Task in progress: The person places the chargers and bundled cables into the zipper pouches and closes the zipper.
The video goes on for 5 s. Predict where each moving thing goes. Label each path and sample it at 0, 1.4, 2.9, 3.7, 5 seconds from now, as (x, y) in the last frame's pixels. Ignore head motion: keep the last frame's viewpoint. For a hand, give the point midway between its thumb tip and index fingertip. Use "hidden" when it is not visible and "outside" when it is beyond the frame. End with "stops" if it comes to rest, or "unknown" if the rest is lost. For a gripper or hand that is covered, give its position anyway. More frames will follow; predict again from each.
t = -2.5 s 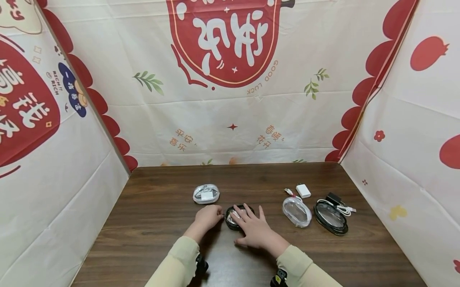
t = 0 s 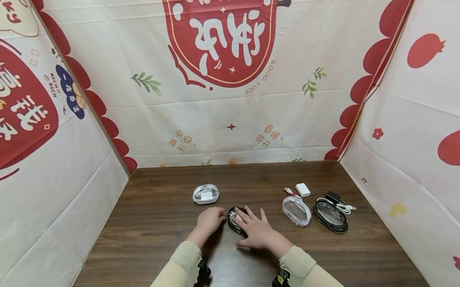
left hand: (230, 219) (234, 229) (233, 218) (231, 215) (242, 232)

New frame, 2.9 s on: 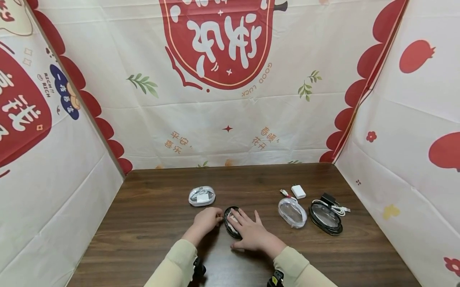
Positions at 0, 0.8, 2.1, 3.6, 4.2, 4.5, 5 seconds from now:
black-rimmed clear zipper pouch: (234, 222) (234, 223) (236, 221) (239, 221) (238, 209) (235, 202) (232, 195)
left hand: (229, 220) (227, 217) (238, 234) (231, 217) (234, 208) (232, 202) (229, 197)
right hand: (235, 231) (236, 230) (253, 224) (258, 220) (256, 211) (254, 204) (249, 197)

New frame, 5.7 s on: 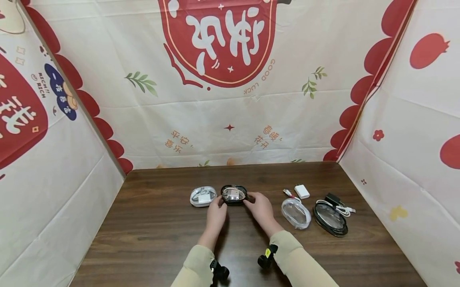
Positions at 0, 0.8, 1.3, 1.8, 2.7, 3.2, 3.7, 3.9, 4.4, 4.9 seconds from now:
white-rimmed clear zipper pouch: (295, 214) (295, 214) (296, 213) (291, 217) (272, 221) (261, 221) (257, 220) (256, 220) (254, 222) (251, 223)
left hand: (231, 200) (266, 212) (284, 221) (287, 227) (275, 227) (263, 225) (259, 222) (257, 219) (252, 212) (249, 211)
right hand: (252, 197) (285, 209) (309, 207) (306, 211) (291, 220) (277, 226) (275, 228) (272, 229) (263, 237) (255, 242)

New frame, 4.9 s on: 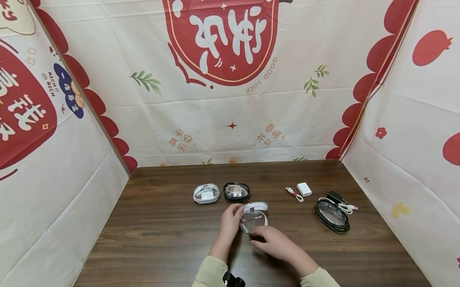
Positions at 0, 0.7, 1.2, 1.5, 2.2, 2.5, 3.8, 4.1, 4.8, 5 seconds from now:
white cable bundle with red tie: (295, 195) (295, 195) (294, 194) (295, 196) (291, 207) (290, 211) (260, 225) (259, 223) stops
right hand: (257, 238) (293, 202) (303, 199) (304, 208) (305, 217) (304, 220) (277, 230) (275, 225) stops

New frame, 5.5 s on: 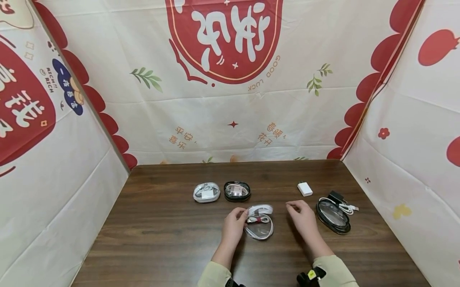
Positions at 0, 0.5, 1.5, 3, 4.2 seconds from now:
white charger block: (305, 189) (304, 188) (297, 193) (273, 226) (264, 229)
right hand: (294, 204) (309, 190) (306, 198) (281, 229) (286, 218)

